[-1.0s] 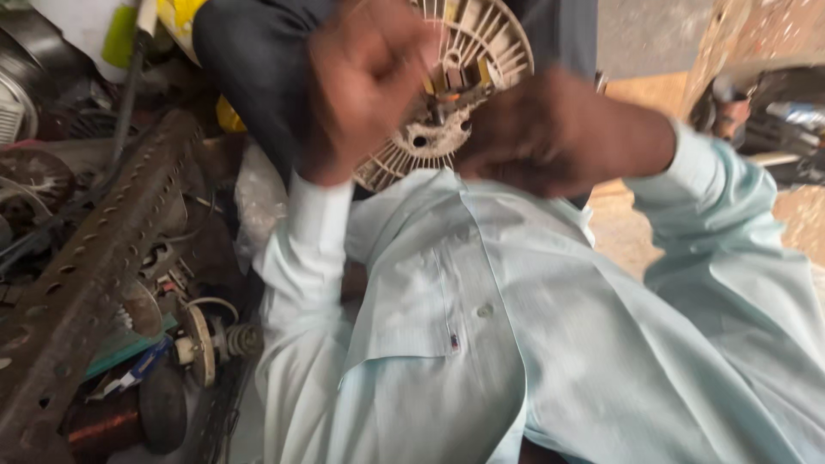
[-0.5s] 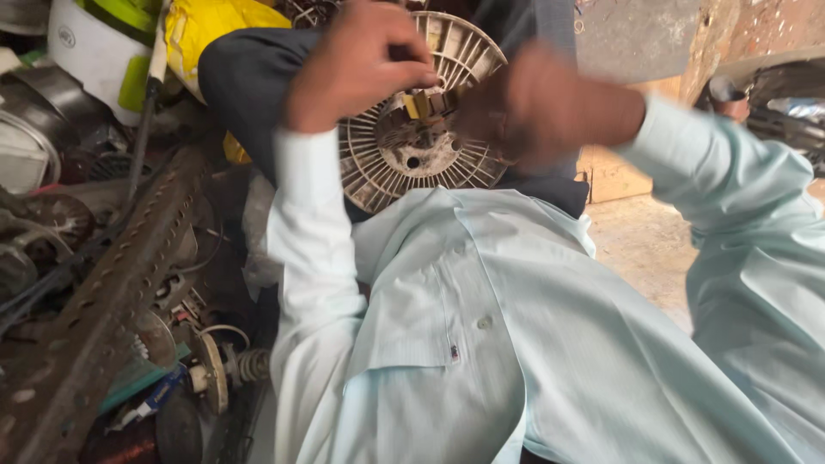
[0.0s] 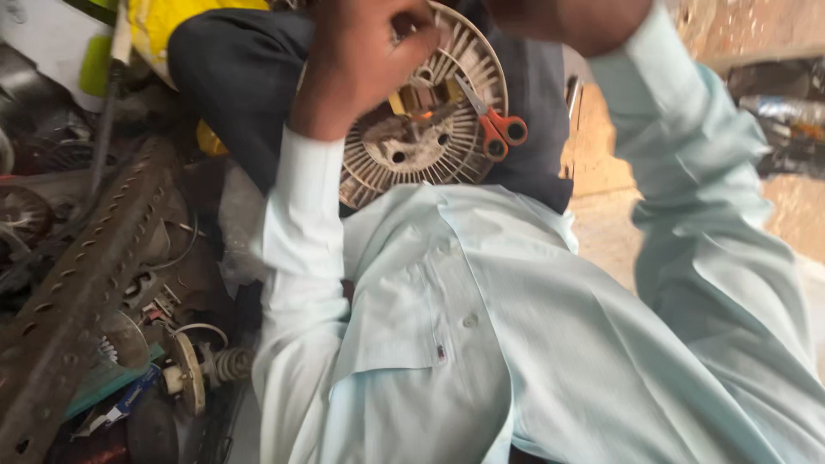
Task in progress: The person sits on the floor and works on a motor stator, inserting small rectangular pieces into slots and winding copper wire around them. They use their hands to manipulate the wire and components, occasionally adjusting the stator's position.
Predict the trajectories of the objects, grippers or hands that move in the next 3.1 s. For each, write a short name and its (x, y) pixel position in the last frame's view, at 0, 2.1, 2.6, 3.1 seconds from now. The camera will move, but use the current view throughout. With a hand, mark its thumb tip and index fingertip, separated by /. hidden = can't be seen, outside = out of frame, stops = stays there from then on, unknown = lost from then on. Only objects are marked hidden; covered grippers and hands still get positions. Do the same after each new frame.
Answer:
thin copper wire: (445, 39) (434, 106) (435, 89) (445, 28)
left hand: (428, 42)/(411, 33) (434, 71)/(423, 61) (424, 54)/(412, 43) (431, 51)/(414, 42)
right hand: (495, 53)/(471, 36) (467, 167)/(457, 160) (487, 116)/(475, 107) (471, 28)/(461, 14)

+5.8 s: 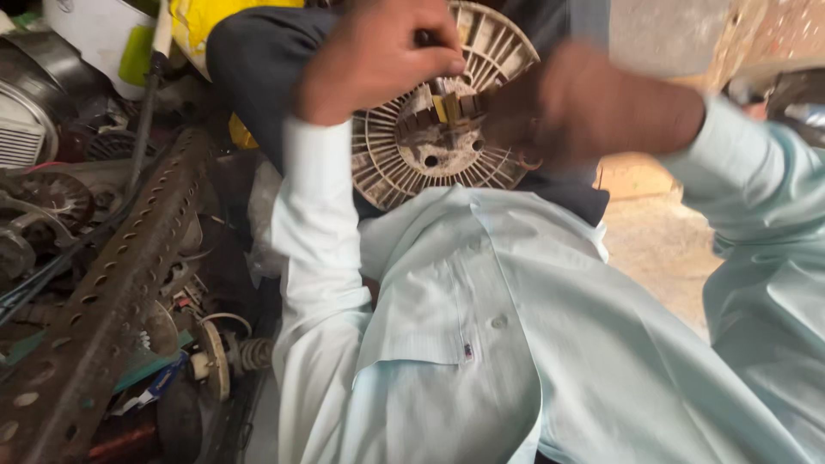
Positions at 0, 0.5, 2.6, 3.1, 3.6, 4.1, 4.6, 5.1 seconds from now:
thin copper wire: (469, 90) (472, 48) (468, 107) (471, 64) (438, 70) (460, 31) (456, 32) (449, 41)
left hand: (462, 63)/(457, 49) (466, 58)/(453, 48) (454, 73)/(451, 64) (476, 66)/(459, 49) (434, 145)/(421, 136) (450, 119)/(448, 108) (422, 8)/outside (408, 91)/(399, 72)
right hand: (528, 130)/(502, 115) (516, 80)/(508, 59) (506, 187)/(500, 174) (521, 100)/(518, 82) (465, 5)/outside (472, 28)/(481, 5) (478, 140)/(482, 132) (509, 76)/(490, 49)

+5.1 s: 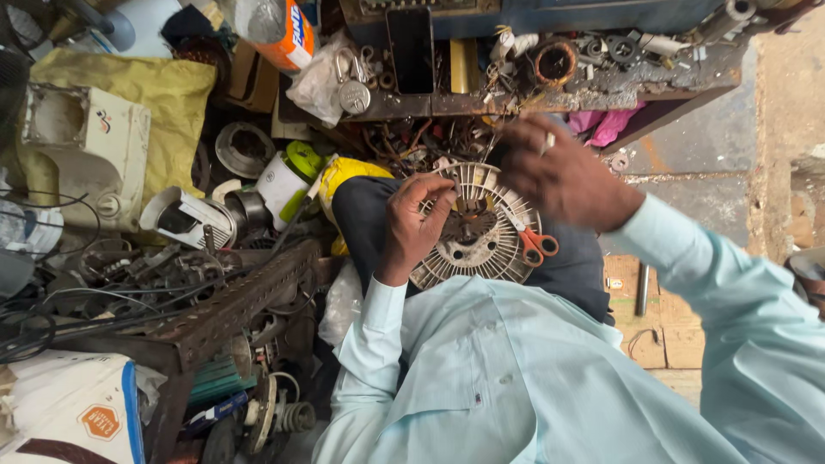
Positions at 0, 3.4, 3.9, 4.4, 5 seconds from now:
thin copper wire: (477, 168) (491, 206) (494, 205) (503, 189) (497, 202)
left hand: (453, 193)/(449, 184) (488, 185)/(484, 181) (489, 185)/(483, 179) (503, 182)/(491, 174) (487, 185)/(480, 181)
right hand: (516, 186)/(502, 172) (540, 263)/(528, 251) (529, 233)/(521, 222) (523, 225)/(527, 212) (529, 250)/(531, 241)

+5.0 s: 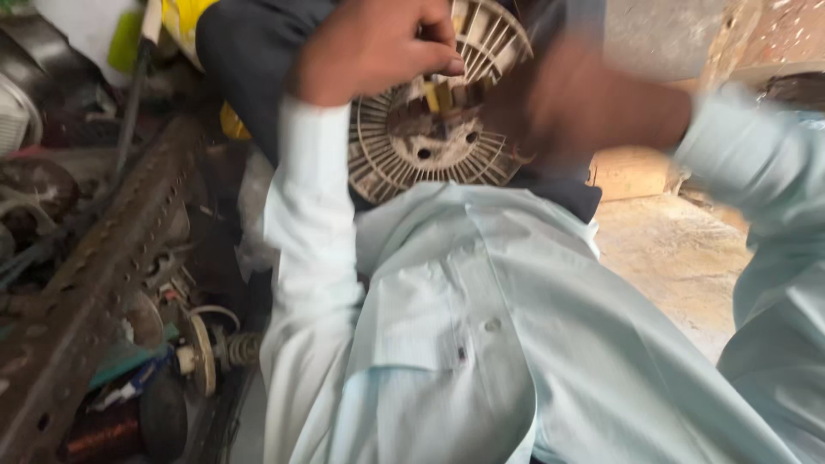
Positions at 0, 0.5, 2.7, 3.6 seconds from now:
thin copper wire: (470, 82) (474, 65) (493, 24) (470, 124)
left hand: (462, 55)/(447, 45) (474, 48)/(458, 39) (490, 48)/(468, 38) (473, 129)/(467, 120)
right hand: (508, 155)/(510, 139) (542, 85)/(527, 63) (487, 40)/(477, 21) (489, 149)/(493, 131)

